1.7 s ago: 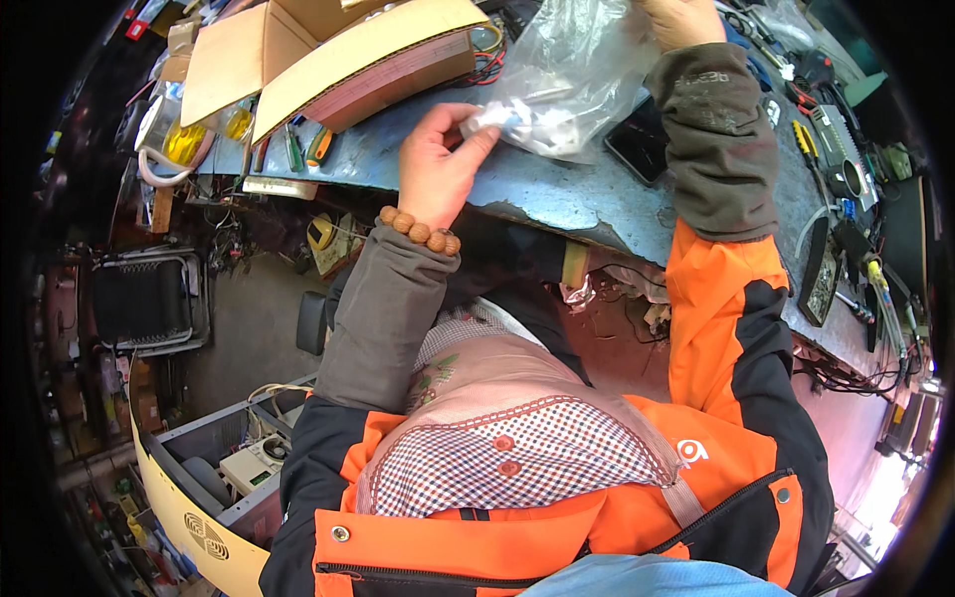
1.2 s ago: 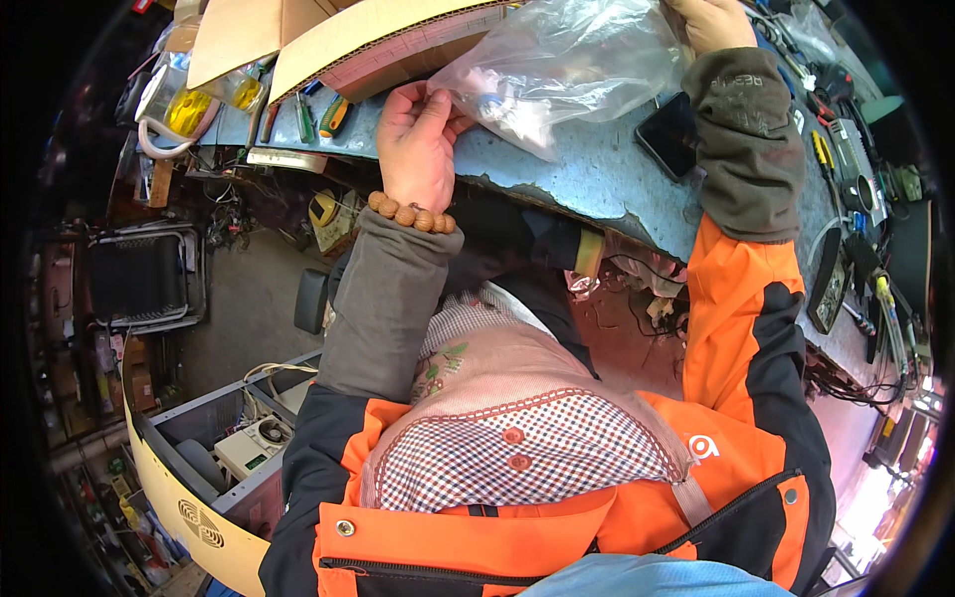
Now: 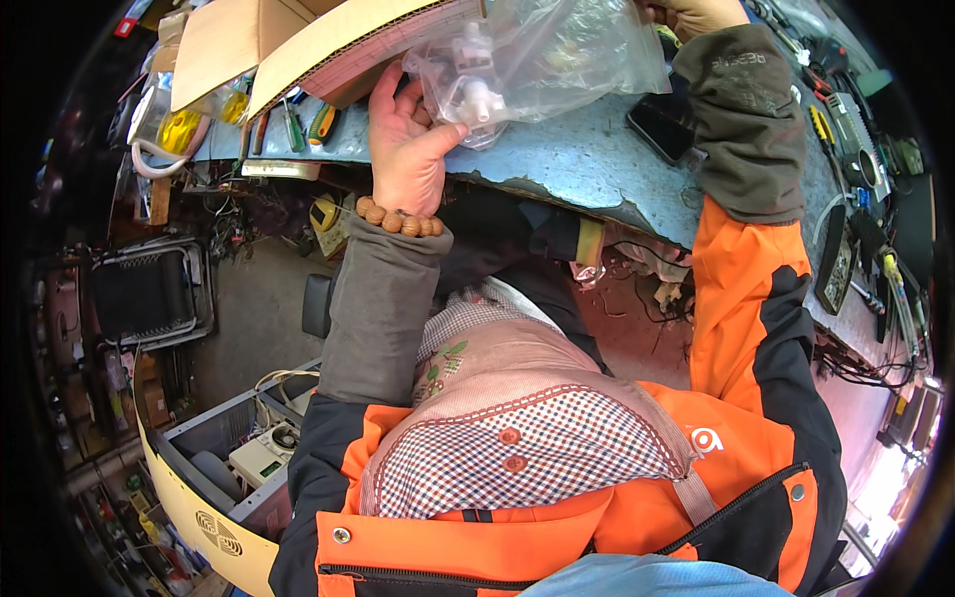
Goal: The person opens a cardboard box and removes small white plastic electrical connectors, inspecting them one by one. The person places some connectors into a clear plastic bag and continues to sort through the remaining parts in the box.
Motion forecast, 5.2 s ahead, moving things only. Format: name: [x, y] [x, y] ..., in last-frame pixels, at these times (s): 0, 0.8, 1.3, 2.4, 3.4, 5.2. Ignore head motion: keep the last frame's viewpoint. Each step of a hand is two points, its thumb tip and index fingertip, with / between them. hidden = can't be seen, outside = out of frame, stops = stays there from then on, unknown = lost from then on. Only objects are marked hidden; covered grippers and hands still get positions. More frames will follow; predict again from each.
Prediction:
clear plastic bag of white parts: [530, 63] [555, 62] [534, 68] outside outside hidden
open cardboard box: [321, 42] [321, 42] [321, 42] [321, 42] outside outside
white plastic connector with pink cap: hidden hidden hidden [543, 65] [523, 95] [452, 70]
left hand: [466, 127]/[409, 59] [472, 126]/[413, 58] [458, 129]/[407, 68] outside [319, 55]/outside [454, 89]/[455, 69]
right hand: outside outside outside [559, 48]/[552, 28] [536, 90]/[538, 77] [471, 82]/[468, 86]

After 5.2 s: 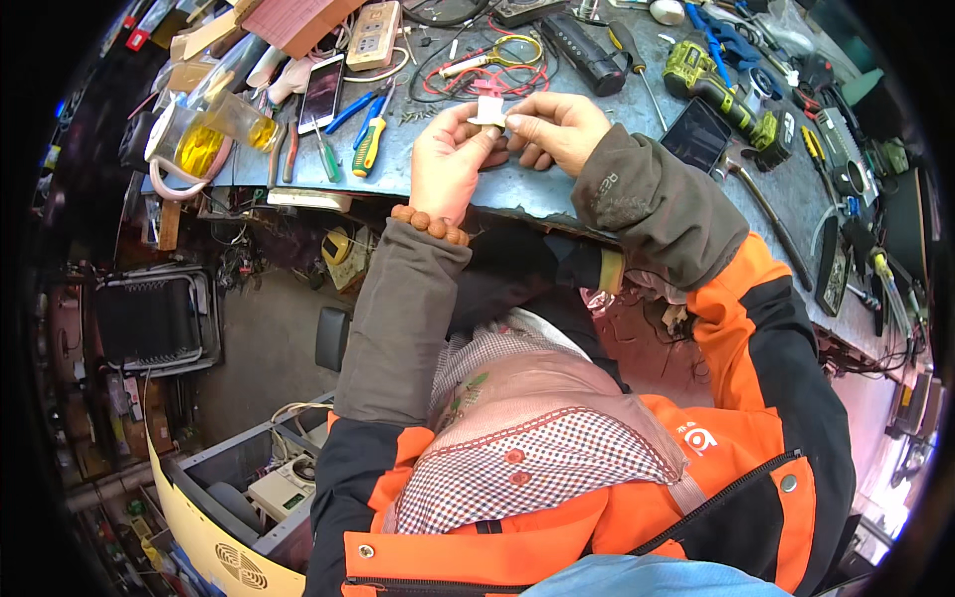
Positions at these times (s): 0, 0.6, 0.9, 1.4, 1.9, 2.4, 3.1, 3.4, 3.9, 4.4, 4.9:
white plastic connector with pink cap: [489, 109] [474, 108] [485, 111] [488, 117] [480, 113] [477, 113] [500, 131] stops
left hand: [492, 128]/[490, 108] [476, 127]/[478, 99] [482, 132]/[488, 103] [486, 135]/[492, 109] [466, 128]/[480, 108] [459, 122]/[476, 97] [487, 144]/[500, 120] [486, 142]/[498, 119] [500, 139]/[497, 122] stops
right hand: [509, 122]/[503, 125] [505, 124]/[503, 60] [497, 142]/[486, 73] [502, 141]/[489, 91] [490, 135]/[488, 93] [505, 111]/[494, 95] [524, 135]/[526, 125] [522, 134]/[523, 124] [514, 130]/[510, 105] stops

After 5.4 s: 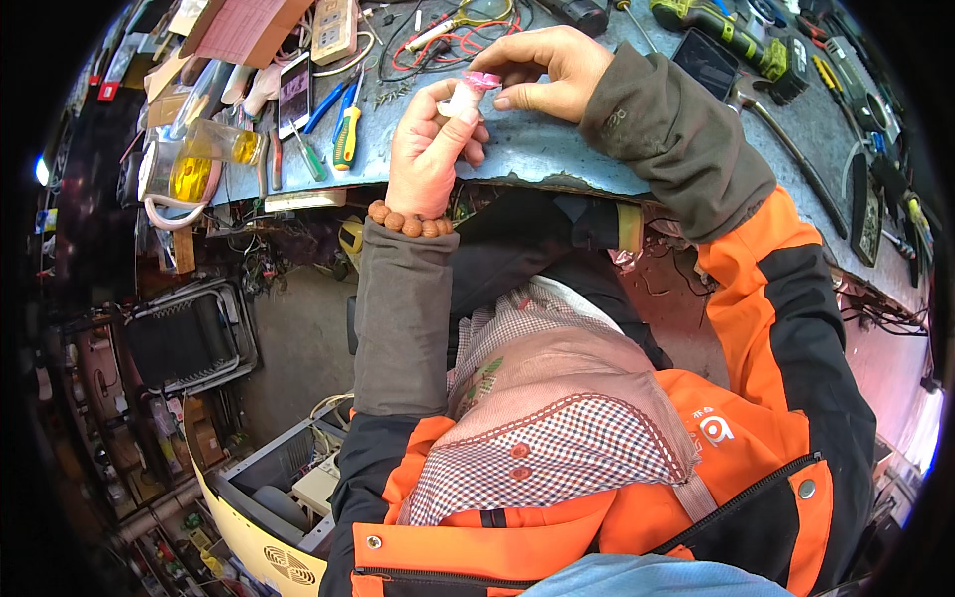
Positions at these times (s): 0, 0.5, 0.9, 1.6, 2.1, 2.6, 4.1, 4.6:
left hand: [471, 108]/[469, 86] [484, 121]/[472, 87] [487, 120]/[482, 92] [484, 117]/[458, 81] [490, 114]/[456, 74] [491, 113]/[441, 82] [485, 116]/[457, 89] [493, 115]/[467, 89]
right hand: [497, 105]/[470, 73] [490, 101]/[479, 73] [486, 80]/[486, 80] [487, 79]/[470, 65] [493, 93]/[500, 74] [489, 99]/[498, 78] [502, 86]/[483, 64] [501, 89]/[475, 55]

